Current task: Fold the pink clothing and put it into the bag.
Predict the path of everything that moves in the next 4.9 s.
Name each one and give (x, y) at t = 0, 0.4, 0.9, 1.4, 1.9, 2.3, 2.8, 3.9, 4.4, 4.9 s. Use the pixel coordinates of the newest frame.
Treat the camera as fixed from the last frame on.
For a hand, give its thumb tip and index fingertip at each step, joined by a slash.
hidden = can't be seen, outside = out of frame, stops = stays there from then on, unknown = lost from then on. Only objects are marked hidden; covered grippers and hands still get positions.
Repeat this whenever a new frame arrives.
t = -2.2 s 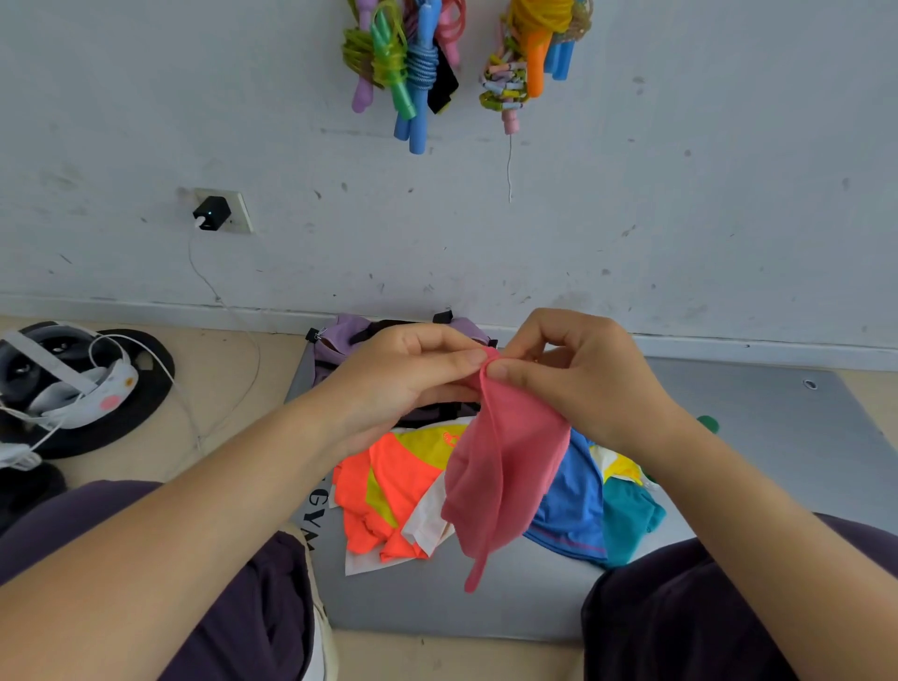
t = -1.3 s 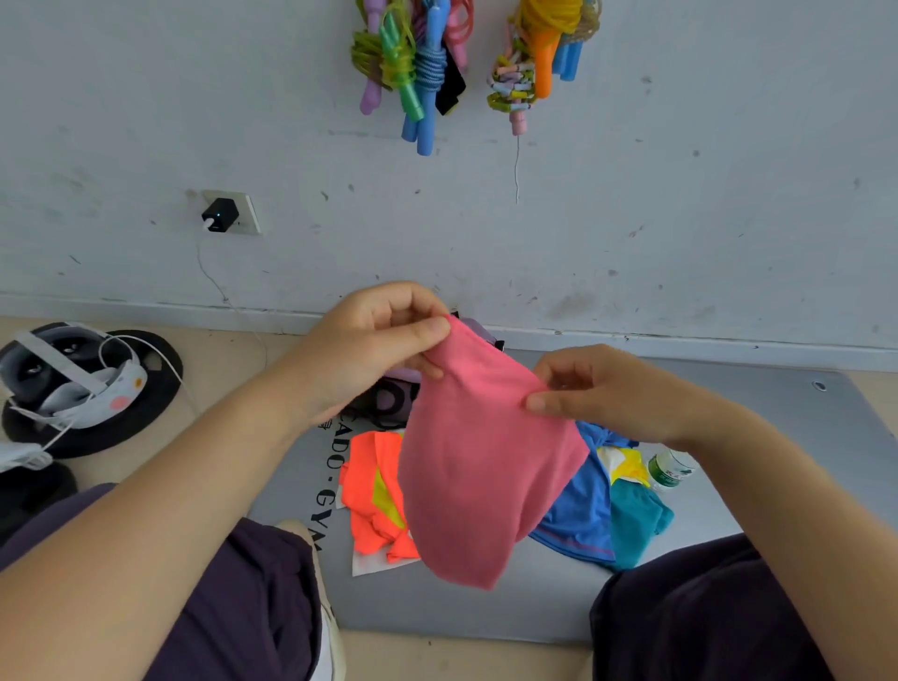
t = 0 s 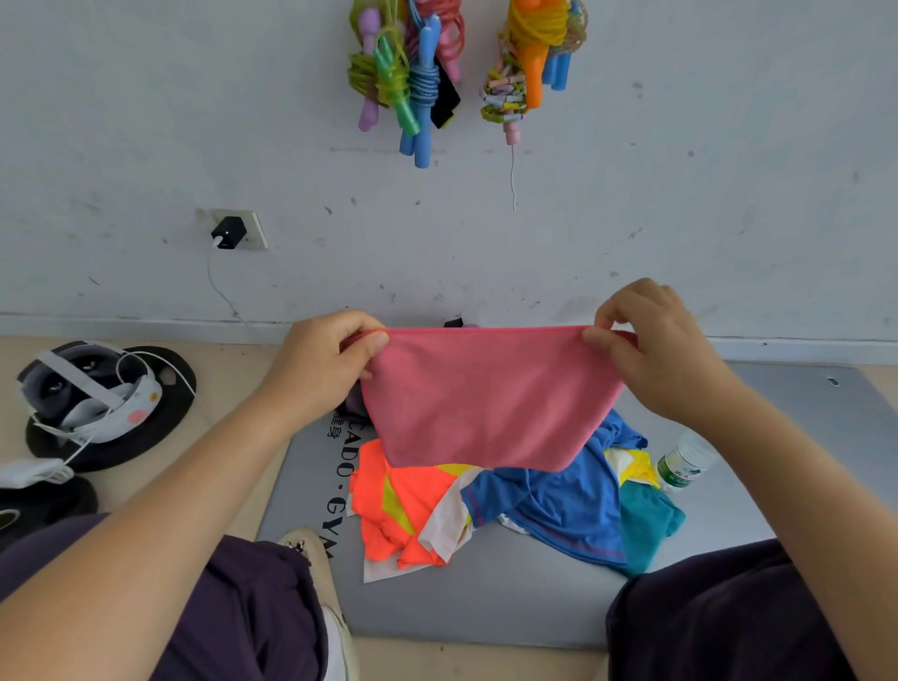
pink cloth: (488, 397) (486, 426) (472, 464) (472, 426) (484, 400) (498, 442) (485, 392) (517, 399) (490, 393) (500, 359)
left hand: (381, 334)/(388, 344) (381, 319)/(374, 344) (478, 364)/(493, 371) (443, 344)/(447, 338) (432, 340)/(441, 345) (492, 385)/(495, 376) (433, 318)/(414, 299) (472, 366)/(491, 364) (466, 388)/(444, 321) (433, 322)/(411, 331)
right hand: (588, 332)/(599, 339) (570, 345)/(598, 360) (494, 388)/(491, 388) (544, 380)/(553, 376) (551, 363)/(542, 360) (588, 278)/(579, 306) (544, 333)/(550, 309) (568, 304)/(555, 314) (520, 393)/(512, 348) (529, 330)/(536, 354)

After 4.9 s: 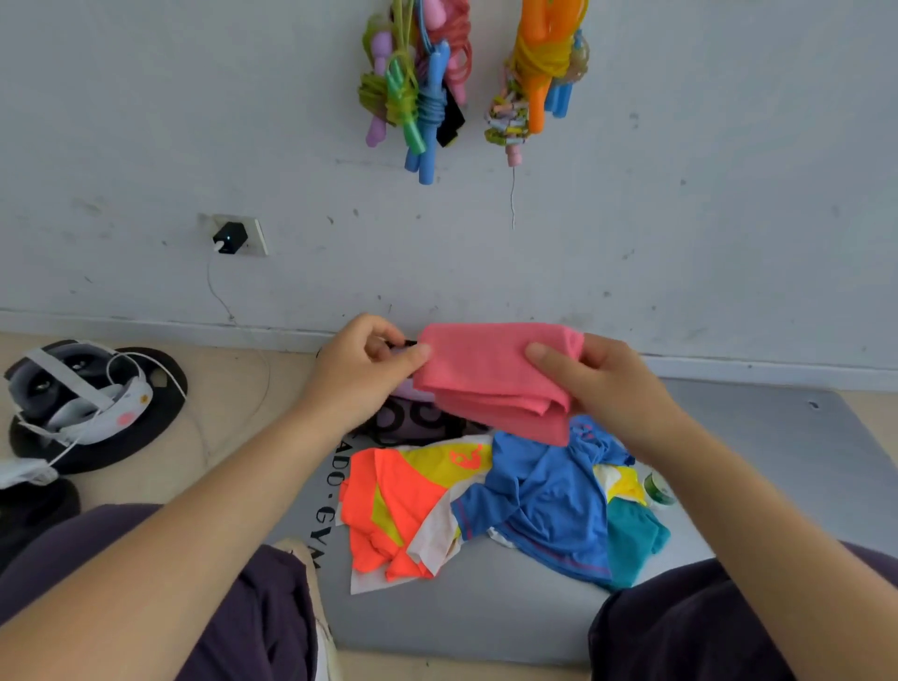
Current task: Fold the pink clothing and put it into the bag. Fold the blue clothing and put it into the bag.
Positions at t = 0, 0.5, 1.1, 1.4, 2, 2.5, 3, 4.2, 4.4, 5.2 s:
pink cloth: (498, 376) (433, 312) (440, 331) (422, 376) (467, 381) (449, 386) (464, 376) hidden hidden hidden
blue T-shirt: (544, 498) (544, 498) (544, 498) (544, 498) (544, 498) (544, 498) (544, 498) (544, 498) (544, 498) (505, 442)
purple duffel bag: (414, 416) (414, 416) (410, 389) (399, 368) (415, 373) (415, 372) (418, 373) (409, 365) (397, 370) (397, 370)
left hand: (435, 339)/(413, 346) (427, 315)/(434, 303) (393, 395)/(364, 404) (389, 363)/(377, 324) (410, 380)/(406, 339) (411, 369)/(405, 332) (414, 370)/(415, 330) (390, 355)/(386, 329) (436, 387)/(436, 388) (512, 365)/(513, 373)
right hand: (528, 351)/(532, 373) (440, 294)/(434, 310) (433, 330)/(440, 326) (422, 377)/(423, 368) (462, 375)/(476, 375) (438, 362)/(452, 367) (478, 378)/(479, 370) (449, 350)/(450, 342) (501, 417)/(506, 418) (516, 387)/(522, 399)

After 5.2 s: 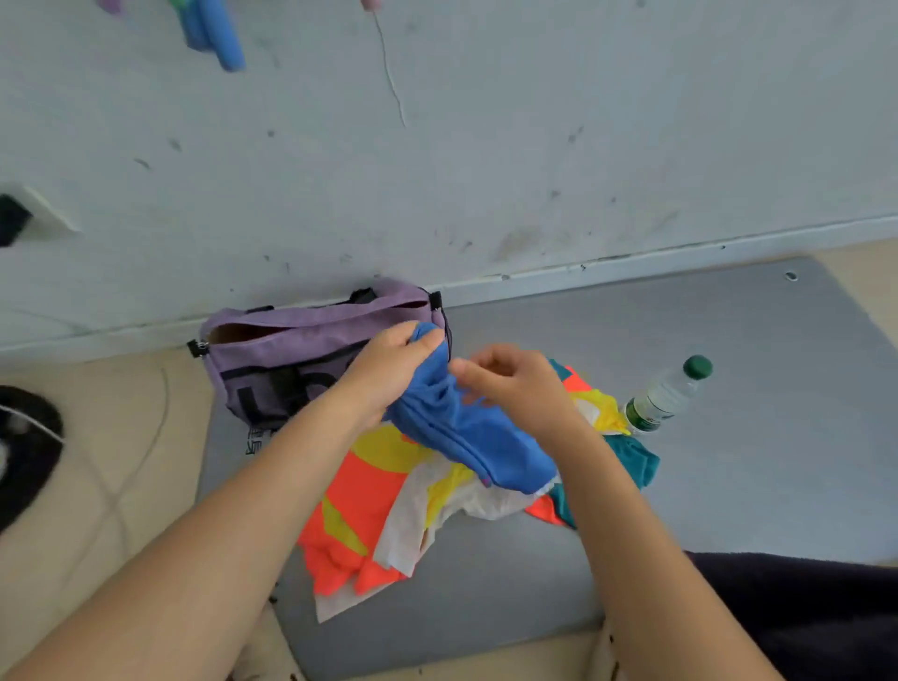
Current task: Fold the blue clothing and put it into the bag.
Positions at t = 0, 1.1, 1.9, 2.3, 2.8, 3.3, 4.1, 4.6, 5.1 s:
blue T-shirt: (460, 418) (437, 615) (446, 652) (369, 616) (428, 627) (489, 598) outside outside (379, 673)
left hand: (441, 334)/(445, 345) (448, 544)/(444, 502) (497, 645)/(498, 615) (359, 407)/(448, 420) (396, 582)/(386, 409) (405, 557)/(439, 512) outside (319, 618)/(319, 617) (310, 605)/(355, 528)
right hand: (450, 369)/(463, 380) (459, 522)/(478, 516) (427, 422)/(425, 446) (364, 491)/(353, 463) (404, 440)/(353, 495) (518, 330)/(443, 358) (379, 587)/(353, 474) (415, 621)/(422, 573) (429, 592)/(432, 554)

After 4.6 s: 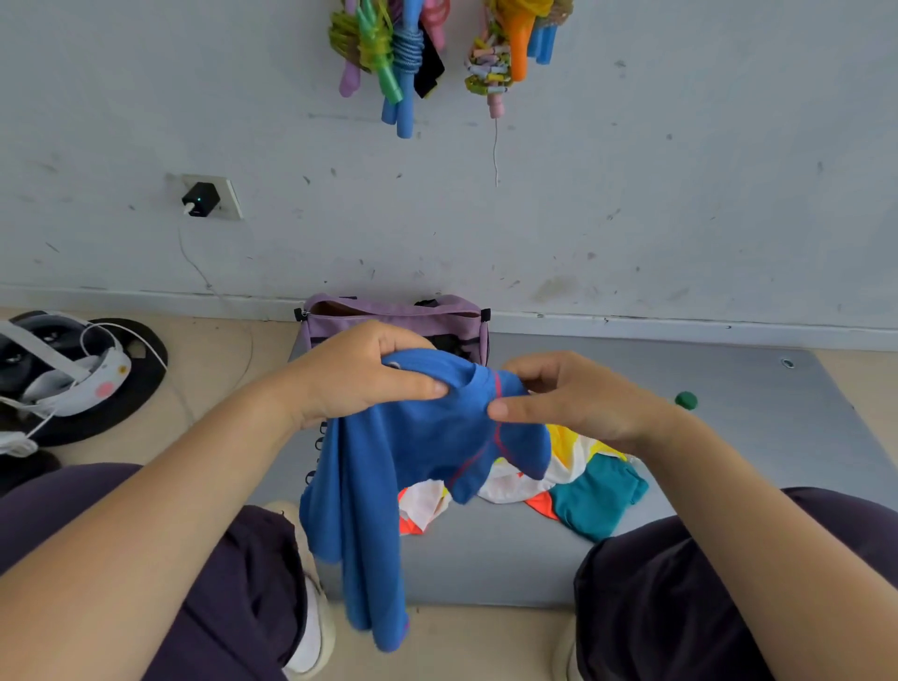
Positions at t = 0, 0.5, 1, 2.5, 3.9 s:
blue T-shirt: (407, 442) (460, 446) (432, 441) (499, 437) (475, 454)
left hand: (447, 390)/(450, 385) (465, 354)/(458, 373) (470, 354)/(473, 347) (394, 327)/(372, 357) (395, 368)/(346, 376)
right hand: (489, 409)/(489, 405) (500, 394)/(498, 390) (494, 350)/(486, 362) (605, 309)/(599, 324) (592, 386)/(630, 394)

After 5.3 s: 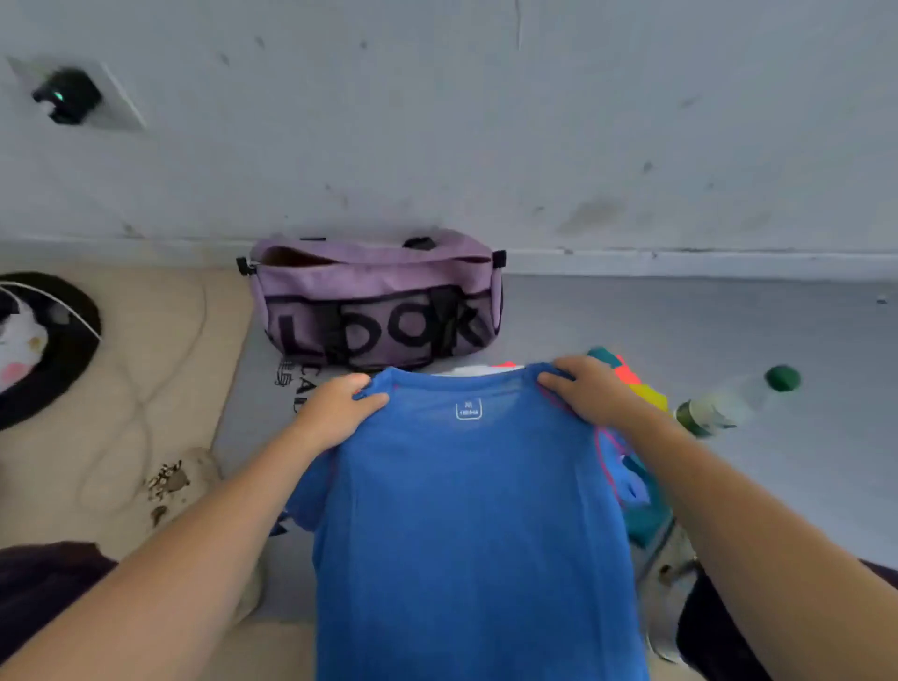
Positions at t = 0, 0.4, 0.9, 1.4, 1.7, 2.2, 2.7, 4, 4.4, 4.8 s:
blue T-shirt: (470, 527) (455, 516) (457, 544) (454, 542) (455, 503) (455, 478) (468, 461) (453, 503) (449, 497) (451, 483)
left hand: (384, 396)/(364, 409) (395, 374)/(390, 377) (366, 507)/(345, 537) (350, 513)/(352, 513) (315, 454)/(306, 451) (299, 415)/(301, 411) (278, 370)/(279, 375) (328, 506)/(316, 513) (382, 442)/(372, 437) (371, 404)/(368, 408)
right hand: (543, 377)/(564, 392) (520, 366)/(534, 376) (540, 513)/(562, 528) (554, 505)/(551, 508) (588, 443)/(594, 445) (616, 407)/(614, 404) (637, 378)/(637, 392) (576, 527)/(598, 535) (525, 451)/(534, 442) (549, 413)/(550, 418)

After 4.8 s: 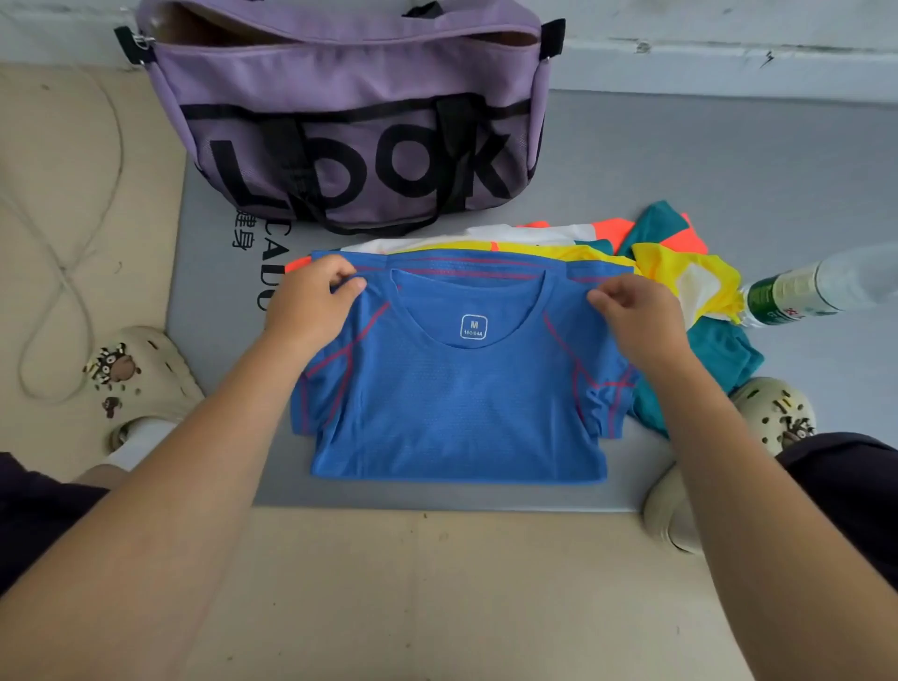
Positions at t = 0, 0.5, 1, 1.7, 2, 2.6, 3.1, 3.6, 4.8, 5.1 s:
blue T-shirt: (463, 376) (466, 368) (479, 361) (469, 368) (467, 370) (468, 377) (498, 409) hidden hidden hidden
left hand: (359, 278)/(356, 283) (411, 294)/(400, 264) (492, 399)/(489, 346) (362, 447)/(340, 458) (336, 457)/(333, 463) (316, 462)/(303, 468) (92, 301)/(43, 166) unknown
right hand: (592, 294)/(592, 299) (579, 291)/(602, 288) (643, 321)/(666, 324) (585, 448)/(602, 457) (587, 463)/(595, 473) (611, 470)/(631, 473) outside unknown

